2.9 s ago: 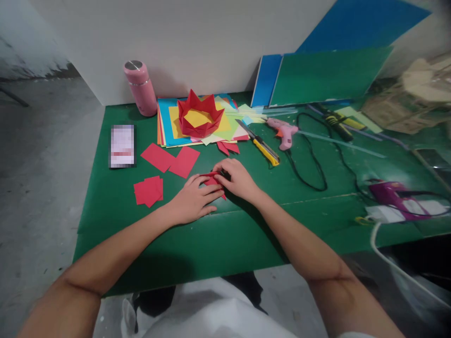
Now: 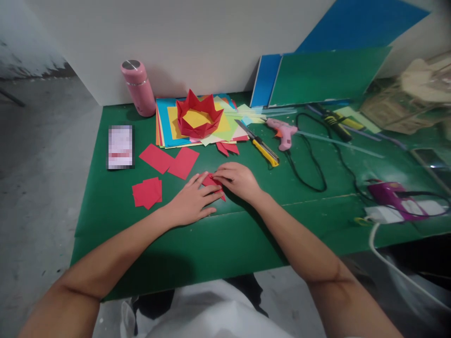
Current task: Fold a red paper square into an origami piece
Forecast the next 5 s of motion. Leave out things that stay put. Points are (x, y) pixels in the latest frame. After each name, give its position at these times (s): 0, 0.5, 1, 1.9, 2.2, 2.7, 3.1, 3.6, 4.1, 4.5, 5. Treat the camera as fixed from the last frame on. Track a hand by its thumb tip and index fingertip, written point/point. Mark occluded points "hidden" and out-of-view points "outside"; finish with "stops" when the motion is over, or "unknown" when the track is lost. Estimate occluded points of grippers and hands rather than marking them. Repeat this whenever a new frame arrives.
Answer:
left hand: (217, 209)/(224, 194) (217, 209)/(224, 194) (217, 209)/(224, 194) (216, 209)/(224, 194) (216, 209)/(224, 194) (217, 209)/(221, 190) (214, 200)/(210, 178) (213, 198)/(211, 179) (208, 192)/(212, 186) (199, 187)/(212, 183) (197, 187)/(211, 182)
right hand: (215, 176)/(211, 180) (216, 177)/(211, 181) (218, 178)/(210, 181) (217, 179)/(211, 181) (218, 177)/(209, 177) (221, 179)/(211, 172) (211, 203)/(207, 169) (226, 183)/(209, 173) (230, 181)/(208, 174) (227, 183)/(208, 171) (216, 193)/(215, 178)

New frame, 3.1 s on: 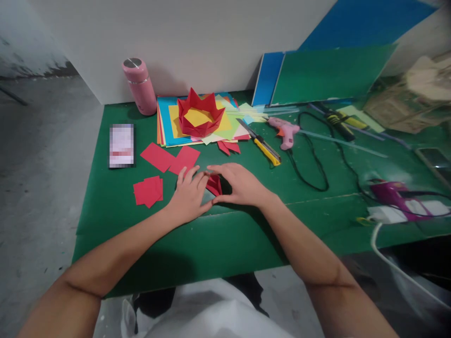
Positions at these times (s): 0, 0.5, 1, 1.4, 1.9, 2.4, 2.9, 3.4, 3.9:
partly folded red origami paper: (214, 184) (218, 178) (217, 179) (216, 179) (216, 178) (214, 174) stops
left hand: (215, 199)/(211, 177) (214, 197)/(212, 178) (209, 190)/(213, 185) (200, 186)/(213, 182) (198, 186)/(212, 181) (200, 187)/(212, 184) stops
right hand: (212, 202)/(208, 168) (227, 182)/(210, 172) (231, 180)/(209, 173) (228, 182)/(209, 170) (217, 192)/(216, 177) (216, 181)/(218, 183) stops

